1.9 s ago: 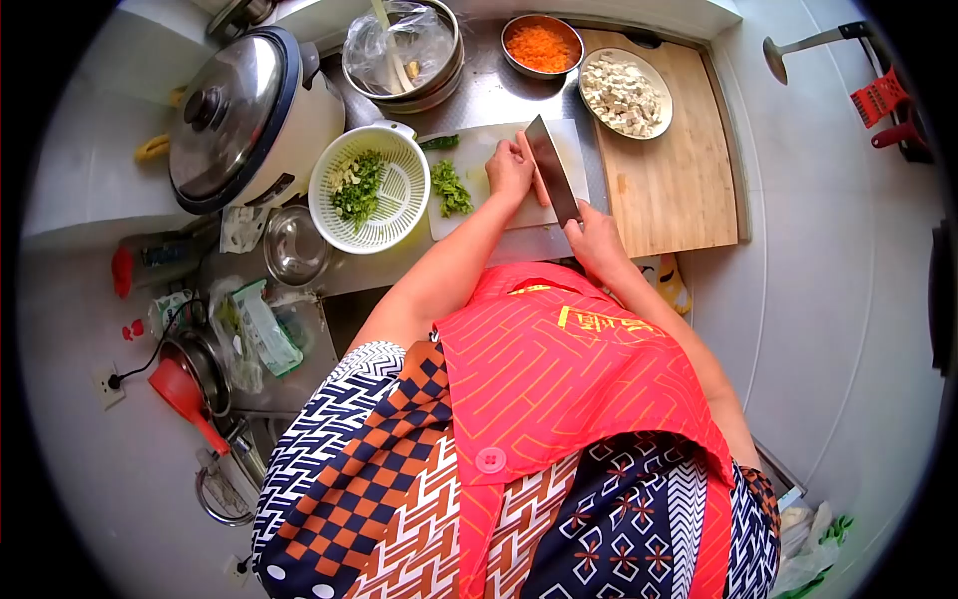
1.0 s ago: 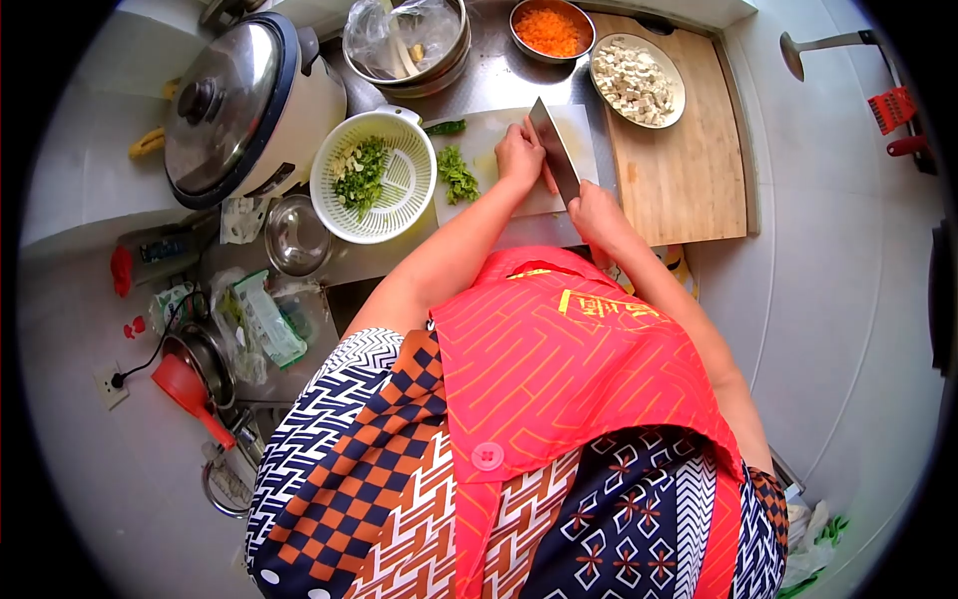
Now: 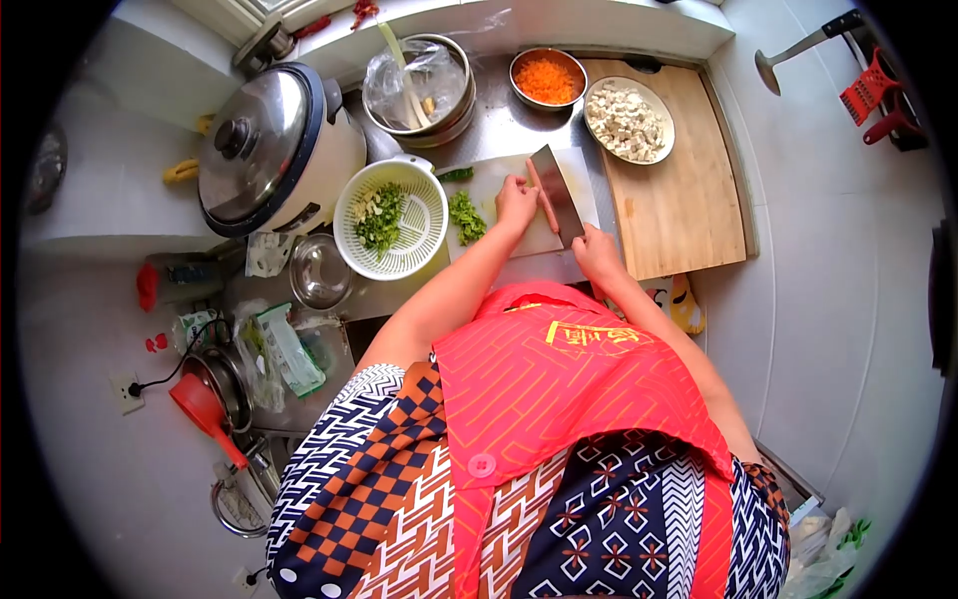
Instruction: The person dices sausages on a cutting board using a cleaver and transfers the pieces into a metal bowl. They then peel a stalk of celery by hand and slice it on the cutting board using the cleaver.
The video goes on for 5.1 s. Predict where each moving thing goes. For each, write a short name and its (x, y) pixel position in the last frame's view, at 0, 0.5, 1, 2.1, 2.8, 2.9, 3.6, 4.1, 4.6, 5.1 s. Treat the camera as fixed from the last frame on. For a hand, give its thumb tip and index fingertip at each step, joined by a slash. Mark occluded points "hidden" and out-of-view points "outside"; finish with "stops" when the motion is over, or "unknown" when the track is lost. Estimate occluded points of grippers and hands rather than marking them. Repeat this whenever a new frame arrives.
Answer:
steel cleaver: (557, 196) (567, 194) (570, 184) (580, 186) (574, 189) (576, 188) (569, 195) stops
pink sausage strips: (543, 196) (533, 188) (522, 188) (536, 201) (533, 203) stops
left hand: (532, 186)/(523, 180) (534, 169)/(539, 172) (516, 171)/(520, 165) (545, 208)/(543, 196) (557, 194)/(557, 187) stops
right hand: (579, 236)/(581, 234) (573, 235)/(575, 237) (576, 230)/(577, 230) (603, 225)/(604, 218) (598, 229)/(592, 214) (597, 230)/(591, 217) stops

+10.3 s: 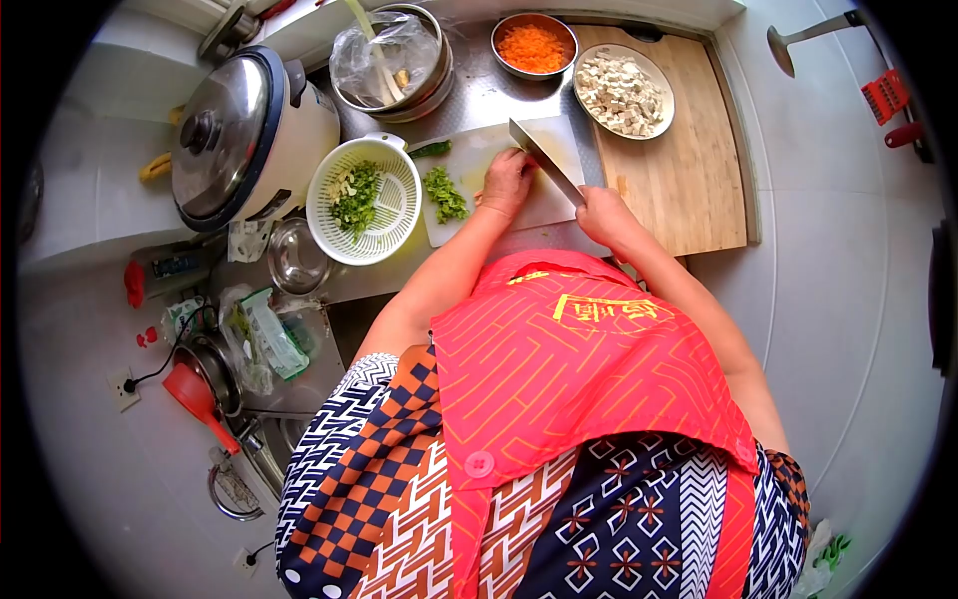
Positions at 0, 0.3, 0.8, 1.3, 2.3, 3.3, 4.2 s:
steel cleaver: (546, 163) (549, 165) (541, 169) (537, 177) (322, 279) (340, 262) (380, 248)
small shiny metal bowl: (298, 256) (298, 256) (298, 256) (298, 256) (298, 256) (277, 290) (298, 295)
diced sausage pieces: hidden hidden (537, 154) (531, 155) (297, 280) (318, 252) (355, 231)
left hand: (532, 166)/(533, 161) (532, 166)/(532, 161) (528, 168)/(530, 158) (475, 173)/(478, 162) (292, 318)/(285, 304) stops
right hand: (582, 206)/(579, 201) (585, 210)/(581, 206) (580, 209)/(577, 204) (578, 221)/(574, 189) (369, 267)/(335, 260) (400, 250)/(363, 239) (456, 244)/(416, 229)

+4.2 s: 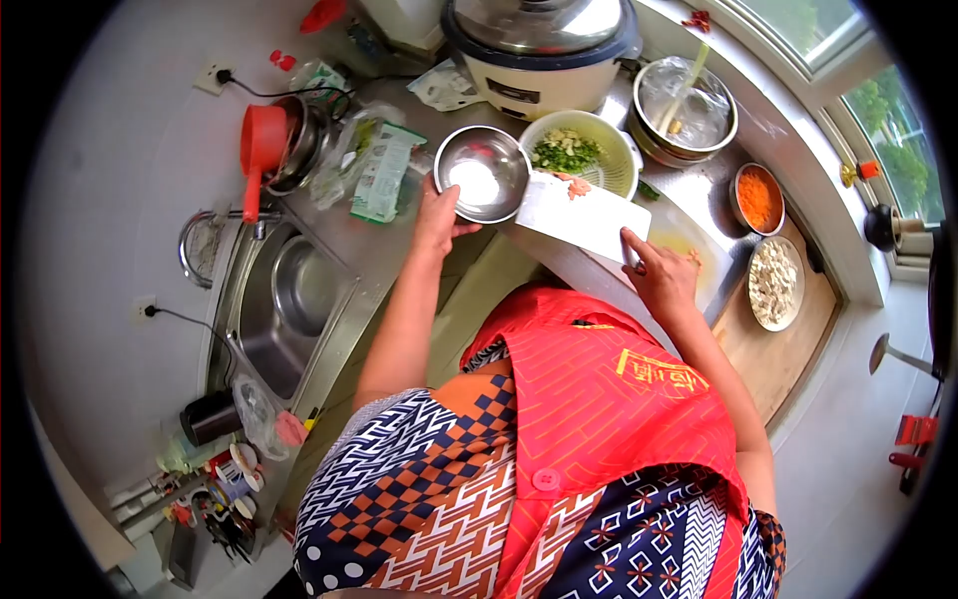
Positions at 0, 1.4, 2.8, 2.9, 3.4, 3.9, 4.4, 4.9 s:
steel cleaver: (582, 216) (716, 260) (727, 253) (725, 251) (726, 241) (729, 253) (724, 253) (723, 267)
small shiny metal bowl: (482, 174) (687, 184) (711, 200) stops
diced sausage pieces: (573, 184) (717, 230) (728, 232) (726, 229) (720, 213) (714, 210) stops
left hand: (459, 186)/(442, 168) (656, 200)/(660, 148) (686, 193)/(682, 201) (680, 193)/(670, 193) (718, 262)/(727, 248) (715, 221)/(725, 215) (704, 210)/(723, 218) (714, 231)/(724, 228)
right hand: (630, 270)/(625, 234) (718, 329)/(737, 299) (726, 314)/(743, 288) (726, 311)/(740, 284) (734, 294)/(740, 266) (734, 296)/(737, 270) (734, 302)/(737, 275) (718, 326)/(734, 300)

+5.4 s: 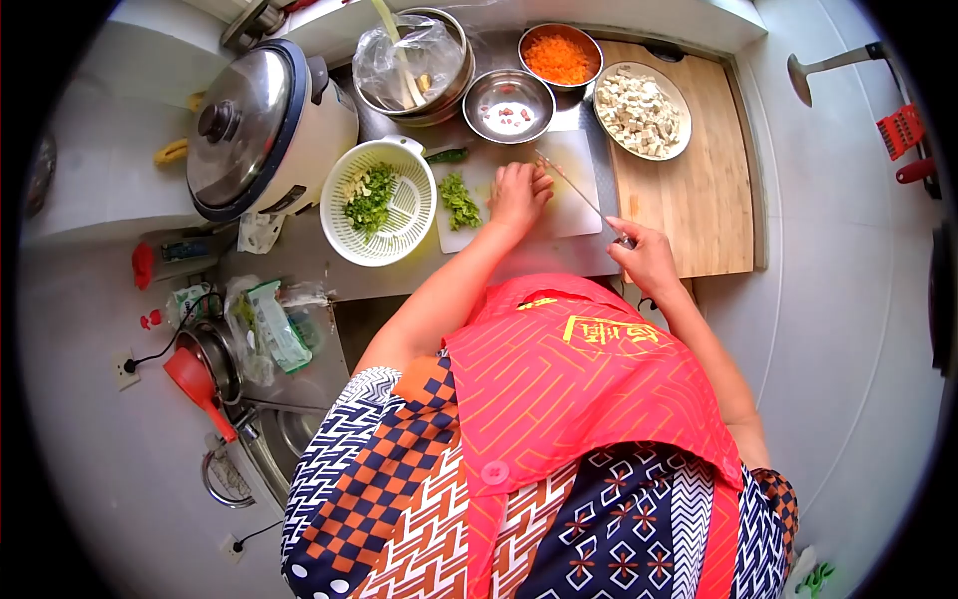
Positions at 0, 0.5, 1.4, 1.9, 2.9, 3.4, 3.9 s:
right hand: (612, 248)/(610, 221) (598, 252)/(597, 227) (598, 241)/(591, 220) (602, 245)/(594, 221) (601, 244)/(592, 222) (594, 240)/(584, 217) (608, 247)/(597, 225)

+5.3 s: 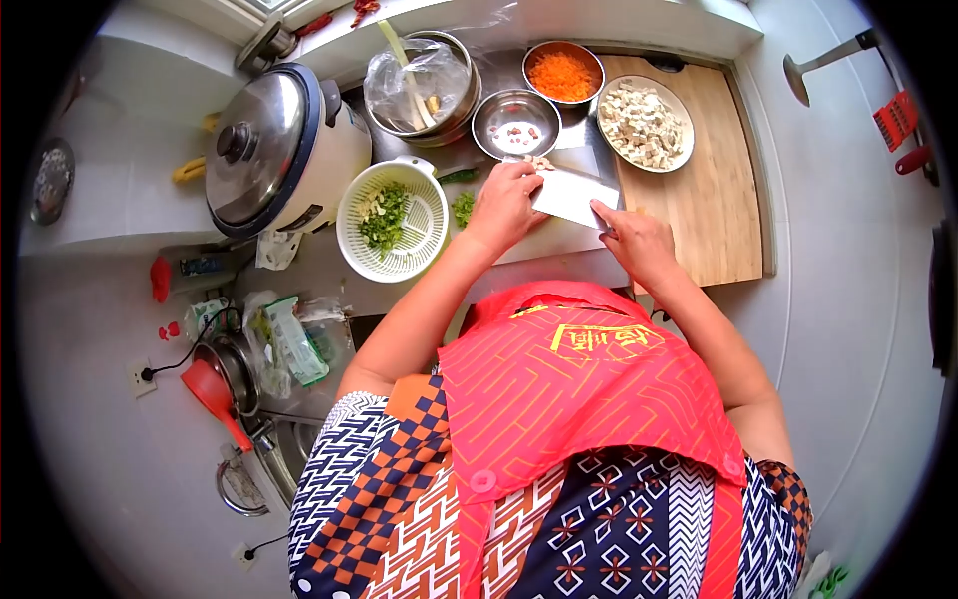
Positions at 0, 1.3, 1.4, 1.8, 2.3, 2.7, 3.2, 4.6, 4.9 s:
steel cleaver: (569, 196) (584, 189) (584, 199) (578, 206) (574, 211) stops
left hand: (537, 201)/(543, 181) (518, 203)/(517, 189) (530, 223)/(528, 202) (535, 220)/(534, 215) (551, 213)/(549, 205) stops
right hand: (605, 235)/(594, 205) (632, 246)/(626, 218) (628, 252)/(622, 226) (619, 260)/(613, 236) (619, 262)/(611, 239) (619, 264)/(611, 240) (619, 258)/(609, 239) (613, 250)/(602, 238) (622, 255)/(611, 240)

